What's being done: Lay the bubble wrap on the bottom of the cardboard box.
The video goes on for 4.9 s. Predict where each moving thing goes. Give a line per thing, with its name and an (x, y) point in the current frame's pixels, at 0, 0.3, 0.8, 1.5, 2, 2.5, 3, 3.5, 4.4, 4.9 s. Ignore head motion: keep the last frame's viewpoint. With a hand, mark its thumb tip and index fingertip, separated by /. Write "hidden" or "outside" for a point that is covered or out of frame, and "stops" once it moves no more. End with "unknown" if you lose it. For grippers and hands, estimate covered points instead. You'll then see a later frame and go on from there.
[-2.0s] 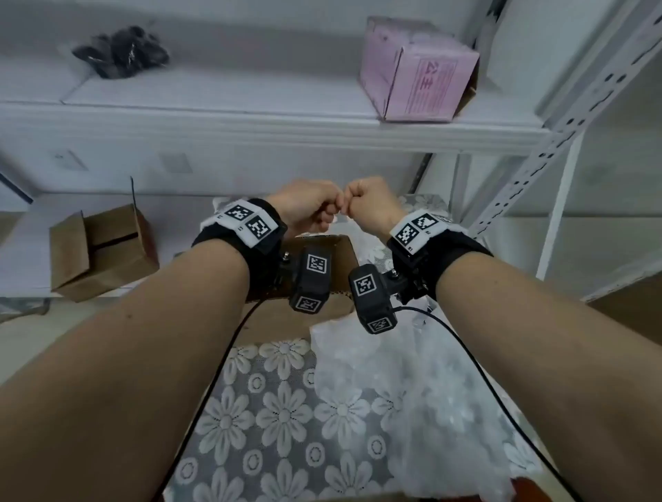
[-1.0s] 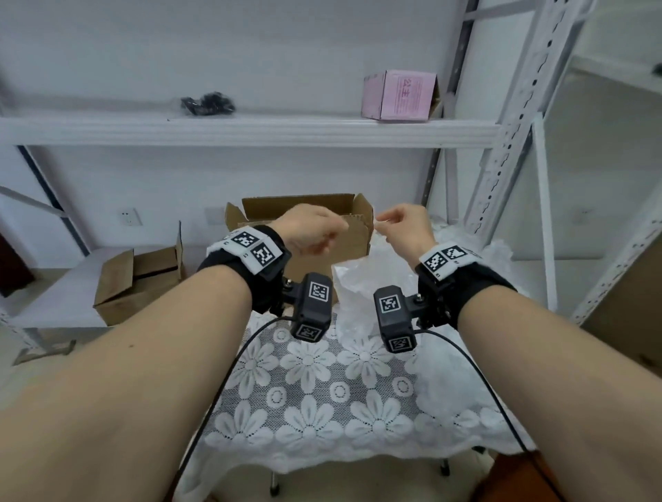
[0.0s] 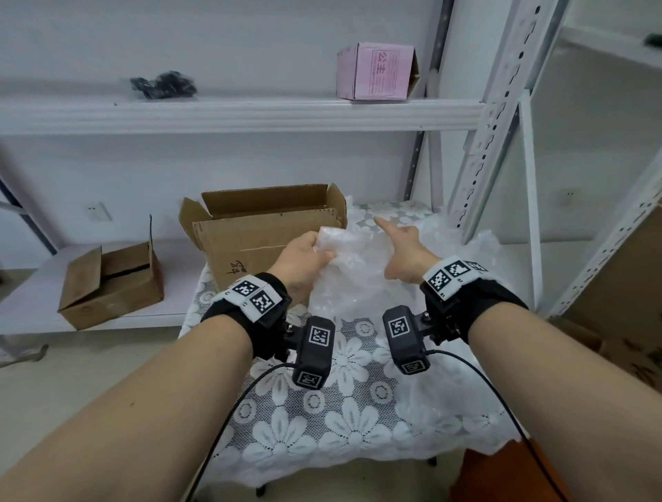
small clear bubble wrap sheet: (352, 269) (357, 246) (344, 217) (327, 216) (341, 225) (326, 214) (290, 186) (282, 205) (318, 208) (299, 143)
left hand: (335, 258)/(339, 249) (359, 238)/(340, 231) (339, 224)/(340, 230) (297, 256)/(307, 239) (306, 246)/(307, 232) (316, 210)/(321, 211) (303, 187)/(316, 206) (277, 187)/(306, 210) (279, 202)/(276, 207) (262, 163)/(241, 134)
right hand: (394, 272)/(375, 220) (391, 226)/(390, 224) (371, 229)/(366, 226) (348, 181)/(404, 157) (393, 183)/(406, 189) (363, 197)/(364, 192) (285, 244)/(288, 204) (287, 233)/(309, 188) (374, 192)/(387, 178) (343, 158)/(347, 142)

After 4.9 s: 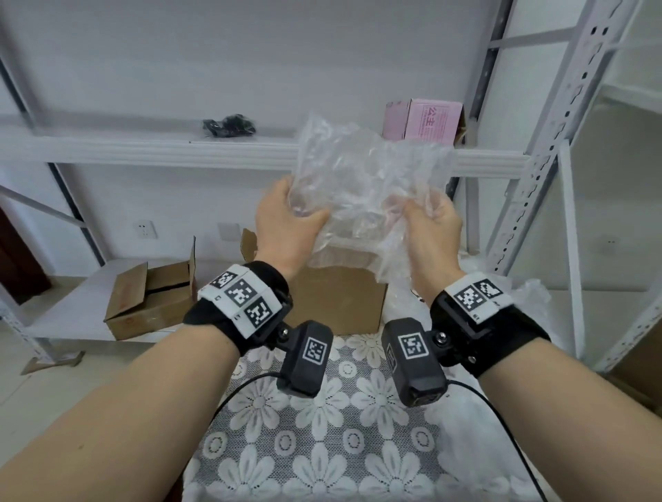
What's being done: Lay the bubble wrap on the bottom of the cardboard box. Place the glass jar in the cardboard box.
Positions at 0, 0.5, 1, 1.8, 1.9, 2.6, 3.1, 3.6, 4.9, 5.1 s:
small clear bubble wrap sheet: (364, 191) (324, 175) (309, 161) (320, 203) (316, 207) (289, 206) (302, 203) (288, 196) (286, 227) (294, 250)
amber glass jar: hidden hidden hidden hidden hidden hidden hidden (326, 237) (326, 221) (327, 208)
left hand: (329, 207)/(313, 180) (270, 184)/(261, 173) (254, 200)/(259, 201) (266, 231)/(271, 228) (263, 236)/(264, 235) (246, 262)/(235, 251) (255, 253)/(257, 247) (252, 247)/(242, 243) (277, 228)/(251, 213) (278, 246)/(273, 232)
right hand: (401, 206)/(406, 191) (381, 180)/(383, 176) (358, 219)/(338, 219) (316, 313)/(328, 283) (314, 313)/(326, 274) (280, 276)/(326, 260) (286, 277)/(319, 273) (343, 211)/(320, 240) (311, 217)/(354, 179) (315, 209)/(358, 172)

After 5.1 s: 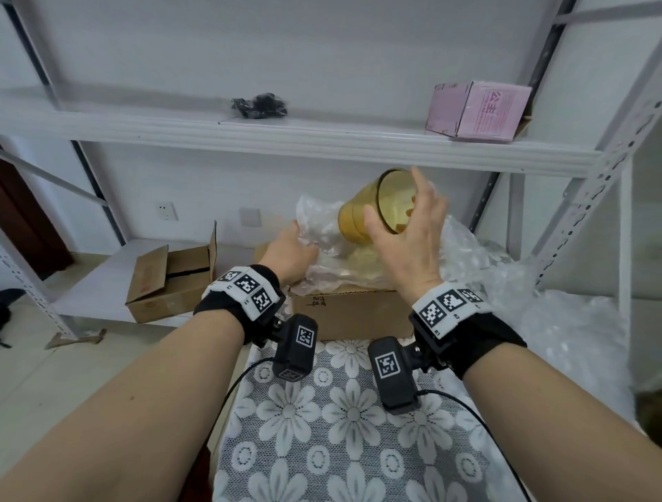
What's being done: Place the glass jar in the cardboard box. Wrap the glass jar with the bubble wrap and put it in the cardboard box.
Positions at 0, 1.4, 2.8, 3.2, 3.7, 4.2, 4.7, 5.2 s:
small clear bubble wrap sheet: (331, 248) (318, 247) hidden (384, 270) stops
large clear bubble wrap sheet: (502, 461) (502, 461) (502, 461) (502, 461) (502, 461) (521, 449) (461, 351) (439, 322)
amber glass jar: (376, 207) (344, 248) (346, 268) (368, 273) stops
left hand: (315, 244)/(308, 227) (309, 257)/(303, 229) (362, 293)/(342, 278) (370, 277)/(362, 262) (505, 301)/(493, 276) (524, 368)/(478, 325) (478, 297)/(489, 294) (445, 259)/(472, 263)
right hand: (365, 208)/(414, 167) (326, 274)/(353, 231) (356, 265)/(363, 276) (385, 246)/(374, 246) (515, 291)/(501, 257) (563, 303)/(538, 282) (530, 246)/(558, 215) (520, 274)/(552, 275)

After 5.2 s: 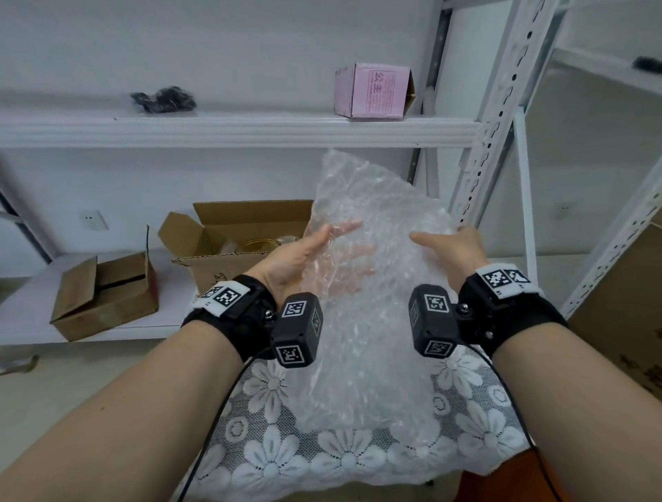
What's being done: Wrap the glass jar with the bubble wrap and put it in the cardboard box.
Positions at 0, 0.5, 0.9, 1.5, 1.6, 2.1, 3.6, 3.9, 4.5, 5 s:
large clear bubble wrap sheet: (372, 295) (350, 271) (334, 274) (332, 303) (334, 301) (317, 285) (309, 269) (316, 265) (293, 270) (302, 256)
left hand: (331, 227)/(357, 228) (296, 219)/(305, 217) (267, 222)/(277, 217) (241, 214)/(246, 235) (262, 201)/(256, 245) (254, 239)/(238, 208) (264, 227)/(294, 255) (254, 230)/(282, 248) (302, 243)/(300, 249) (284, 264)/(293, 240)
right hand: (407, 235)/(441, 234) (407, 230)/(403, 218) (370, 233)/(373, 223) (376, 233)/(384, 230) (384, 237)/(385, 234) (404, 202)/(394, 188) (344, 242)/(327, 223) (337, 265)/(322, 231) (298, 275)/(287, 235) (296, 287)/(315, 241)

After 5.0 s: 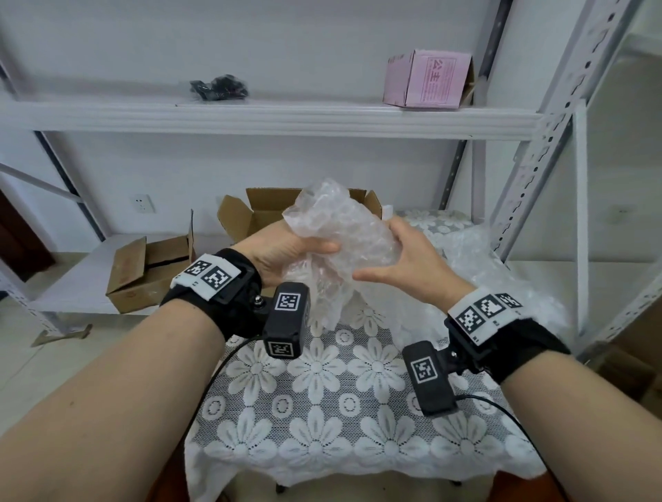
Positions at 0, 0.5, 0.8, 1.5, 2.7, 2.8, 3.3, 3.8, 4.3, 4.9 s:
large clear bubble wrap sheet: (339, 246) (373, 226) (360, 206) (333, 250) (350, 250) (354, 239) (367, 182) (351, 201) (357, 191) (353, 165)
left hand: (340, 250)/(348, 227) (348, 234)/(357, 235) (381, 241)/(385, 230) (341, 248)/(353, 239) (339, 270)/(351, 246) (339, 254)/(347, 218) (349, 169)/(319, 157) (363, 188)/(361, 178) (363, 172)/(361, 171) (287, 225)/(284, 239)
right hand: (350, 274)/(367, 230) (375, 221)/(397, 198) (378, 215)/(400, 171) (350, 238)/(345, 201) (374, 222)/(371, 222) (379, 208)/(380, 214) (374, 167)/(388, 165) (364, 180)/(346, 192) (365, 174)/(336, 181) (343, 159)/(358, 149)

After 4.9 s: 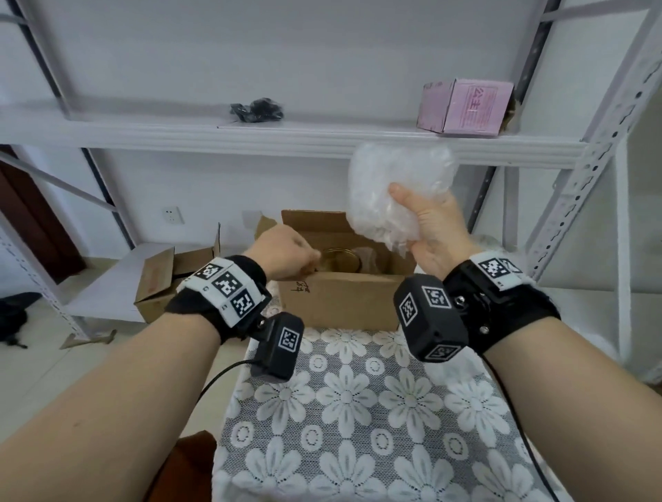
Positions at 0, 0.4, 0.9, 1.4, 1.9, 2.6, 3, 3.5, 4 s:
large clear bubble wrap sheet: (395, 194) (354, 211) (336, 223) (303, 226) (298, 234) (298, 248) (304, 255) (306, 250) (309, 250)
left hand: (324, 250)/(320, 264) (317, 266)/(309, 267) (324, 272)/(330, 275) (306, 268)/(272, 205) (303, 267)/(289, 239) (304, 266)/(304, 237) (295, 262)/(314, 253) (297, 266)/(318, 267) (311, 263)/(309, 273)
right hand: (387, 188)/(400, 177) (349, 212)/(368, 194) (335, 226)/(351, 210) (299, 228)/(312, 215) (299, 253)/(308, 242) (309, 247)/(308, 247) (310, 268)/(306, 261) (320, 268)/(303, 275) (333, 266)/(328, 280)

